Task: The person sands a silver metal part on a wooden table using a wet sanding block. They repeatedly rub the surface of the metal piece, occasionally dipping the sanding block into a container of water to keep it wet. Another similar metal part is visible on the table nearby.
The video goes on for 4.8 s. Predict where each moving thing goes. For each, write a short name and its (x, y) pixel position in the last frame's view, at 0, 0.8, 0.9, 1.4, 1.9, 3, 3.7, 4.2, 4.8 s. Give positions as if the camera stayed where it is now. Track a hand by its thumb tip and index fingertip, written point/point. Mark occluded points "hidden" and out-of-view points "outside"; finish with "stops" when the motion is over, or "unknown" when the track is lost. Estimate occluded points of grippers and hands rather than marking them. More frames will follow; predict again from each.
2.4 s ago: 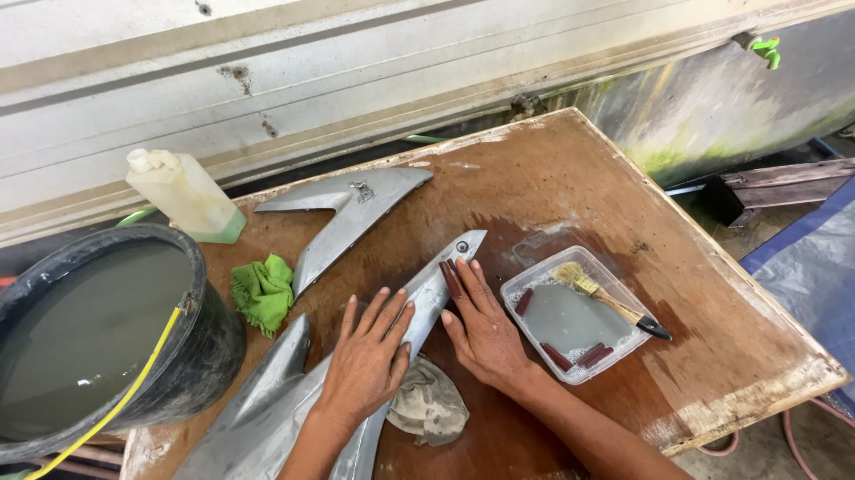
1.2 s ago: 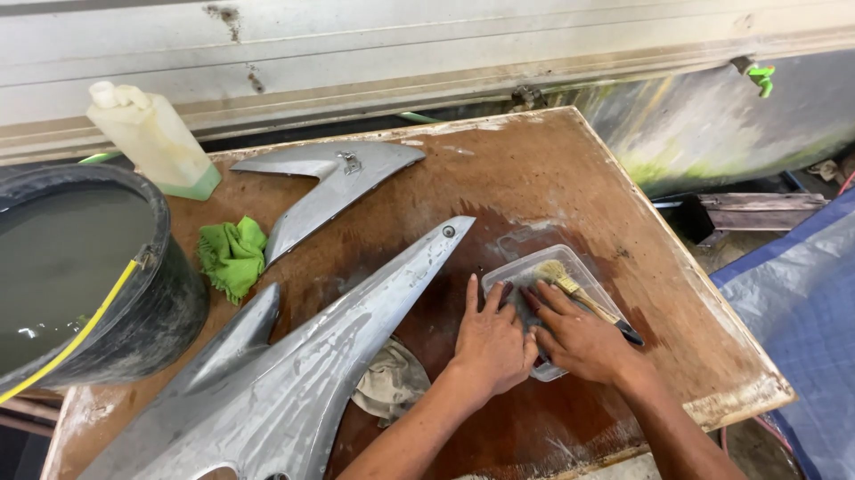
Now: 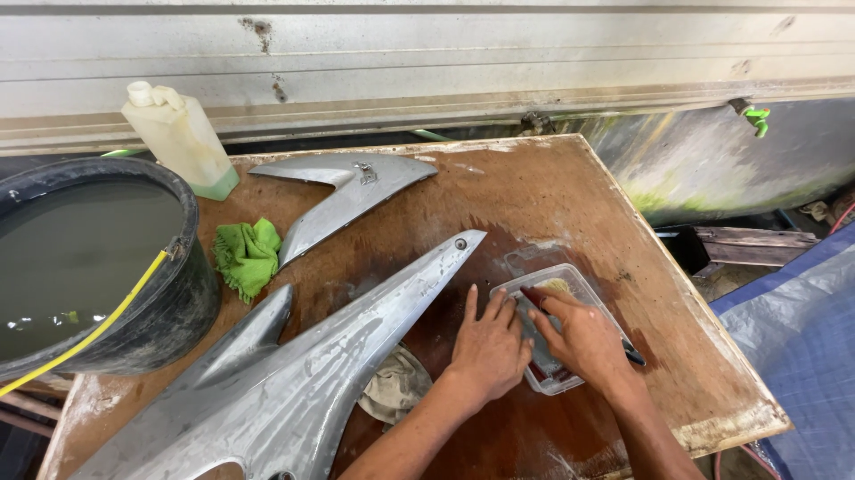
folded maroon sandpaper block: (533, 296) (446, 252) (445, 250) (471, 250) (481, 256) (485, 274) (464, 277) (471, 264) (495, 244)
left hand: (529, 341)/(515, 313) (431, 303)/(418, 256) (432, 300)/(422, 255) (444, 308)/(448, 261) (438, 296)/(438, 247) (437, 303)/(434, 246) (422, 320)/(421, 254) stops
right hand: (537, 317)/(545, 319) (453, 267)/(465, 276) (453, 268)/(463, 277) (468, 271)/(472, 275) (481, 274)/(479, 277) (494, 311)/(488, 293) (452, 322)/(462, 266) (452, 309)/(472, 255) (456, 284)/(463, 259)

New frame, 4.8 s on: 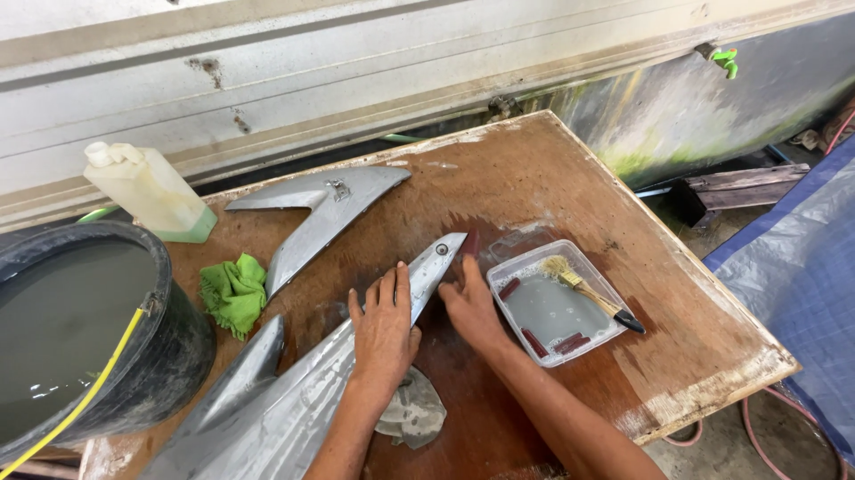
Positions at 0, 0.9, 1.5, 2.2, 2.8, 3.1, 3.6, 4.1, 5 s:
folded maroon sandpaper block: (470, 244) (450, 271) (446, 280) (432, 289) (421, 304) (426, 300) (433, 298) (415, 313) (413, 294)
left hand: (410, 331)/(401, 266) (412, 329)/(399, 265) (412, 329)/(398, 266) (396, 357)/(365, 292) (398, 362)/(366, 293) (395, 357)/(365, 294) (395, 358)/(366, 294) (398, 356)/(367, 294) (400, 359)/(370, 307)
right hand: (438, 290)/(441, 265) (415, 310)/(441, 277) (420, 311)/(440, 275) (434, 315)/(426, 279) (422, 329)/(409, 296) (431, 324)/(420, 293) (439, 321)/(426, 290) (416, 340)/(403, 306) (415, 321)/(405, 290)

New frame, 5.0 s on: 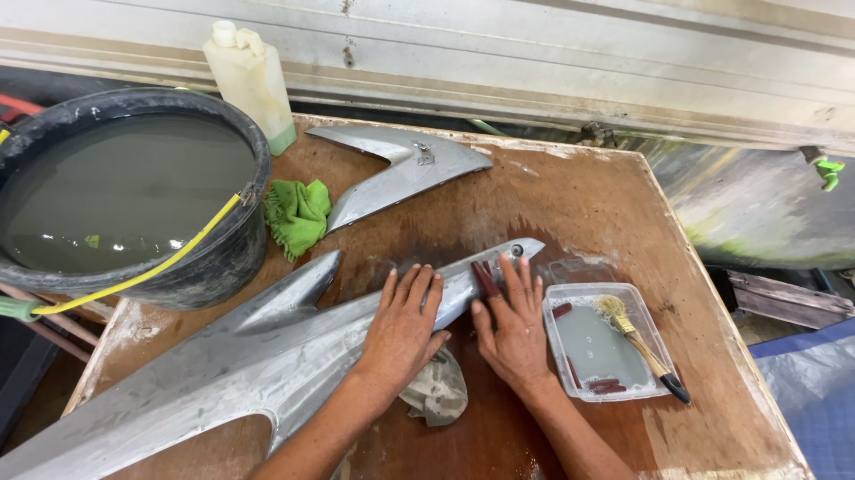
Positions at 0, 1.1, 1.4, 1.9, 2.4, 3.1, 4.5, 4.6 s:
folded maroon sandpaper block: (484, 279) (506, 264) (508, 260) (497, 254) (494, 261) (517, 246) (480, 266) (470, 271)
right hand: (476, 305)/(477, 273) (495, 290)/(504, 269) (500, 283)/(505, 279) (490, 277)/(499, 266) (485, 277)/(490, 255) (505, 268)/(516, 273) (473, 291)/(478, 274) (465, 299)/(473, 289)

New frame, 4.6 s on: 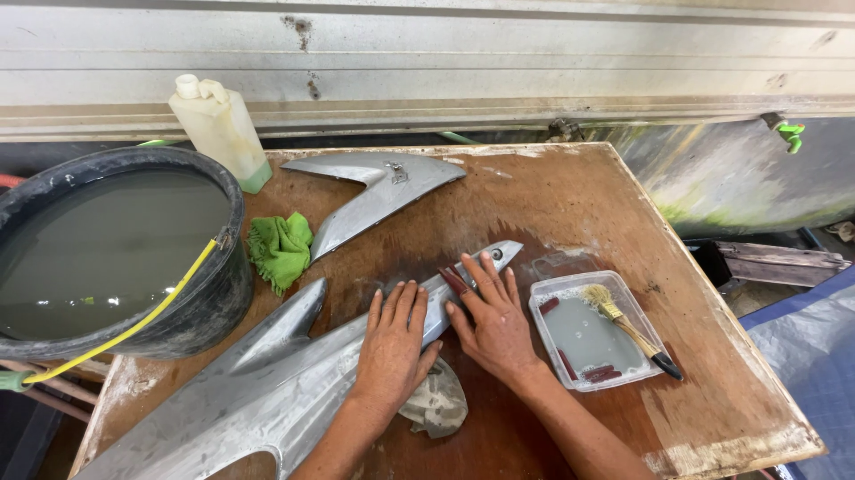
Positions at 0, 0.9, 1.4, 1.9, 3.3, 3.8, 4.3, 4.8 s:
folded maroon sandpaper block: (453, 280) (472, 267) (468, 290) (467, 291) (505, 263) (506, 259) (505, 253) (514, 255)
right hand: (451, 309)/(458, 298) (464, 293)/(472, 285) (464, 314)/(467, 272) (465, 315)/(467, 277) (487, 293)/(507, 255) (486, 289)/(507, 253) (490, 282)/(506, 248) (492, 285)/(516, 247)

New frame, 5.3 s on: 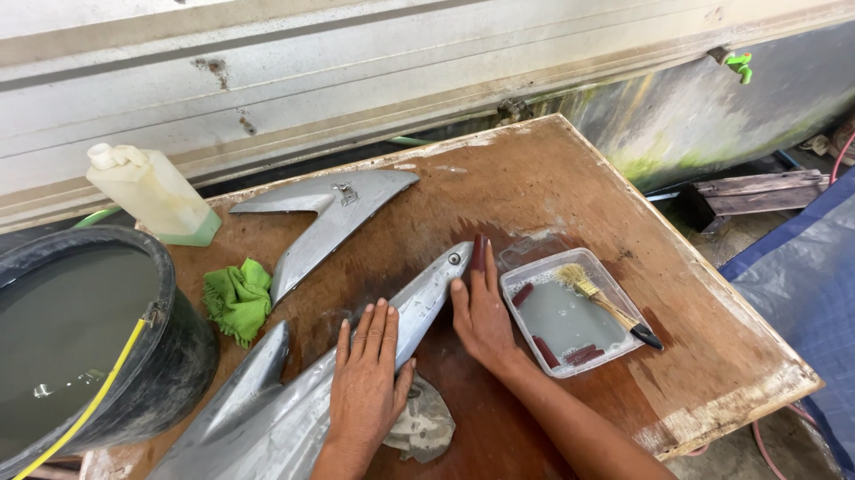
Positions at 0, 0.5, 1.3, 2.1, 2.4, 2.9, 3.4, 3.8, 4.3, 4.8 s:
folded maroon sandpaper block: (478, 253) (467, 270) (478, 251) (458, 254) (449, 257) (438, 267) (426, 287) (433, 284) (424, 299) (419, 309)
left hand: (412, 363)/(390, 311) (411, 362)/(389, 309) (411, 362)/(388, 311) (410, 363)/(390, 311) (407, 364)/(388, 311) (408, 366)/(387, 312) (407, 367)/(386, 312) (406, 368)/(385, 312) (387, 390)/(364, 331) (391, 393)/(361, 329)
right hand: (456, 284)/(464, 275) (447, 304)/(468, 259) (462, 282)/(472, 253) (456, 285)/(460, 258) (447, 284)/(446, 248) (438, 296)/(447, 284) (425, 317)/(431, 295) (431, 315)/(433, 277) (422, 334)/(421, 293) (416, 341)/(412, 295)

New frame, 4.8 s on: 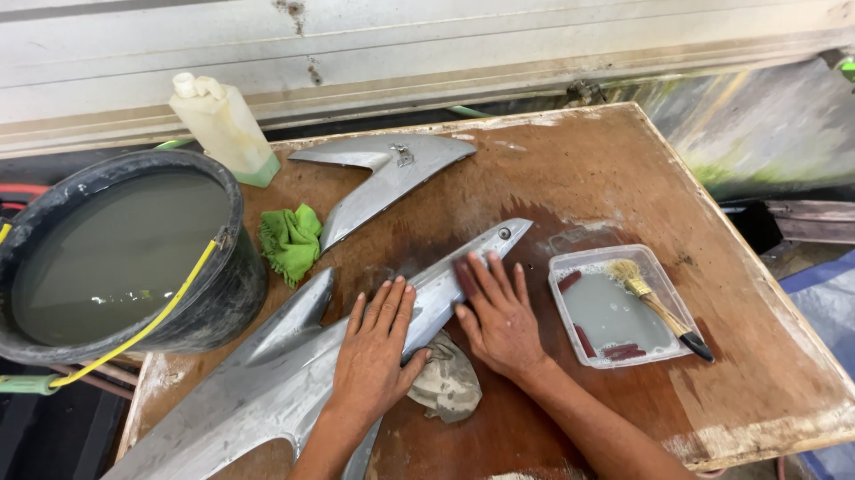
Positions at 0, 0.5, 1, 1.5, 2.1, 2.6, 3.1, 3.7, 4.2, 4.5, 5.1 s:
folded maroon sandpaper block: (466, 277) (466, 279) (460, 285) (474, 266) (470, 267) (466, 274) (450, 283) (491, 252) (465, 281) (468, 282) (474, 271)
right hand: (459, 308)/(462, 262) (460, 306)/(463, 264) (455, 313)/(455, 271) (466, 297)/(472, 254) (465, 297)/(466, 254) (460, 299)/(462, 257) (451, 311)/(445, 273) (486, 279)/(492, 239) (463, 312)/(462, 270) (466, 309)/(465, 265) (471, 296)/(469, 255)

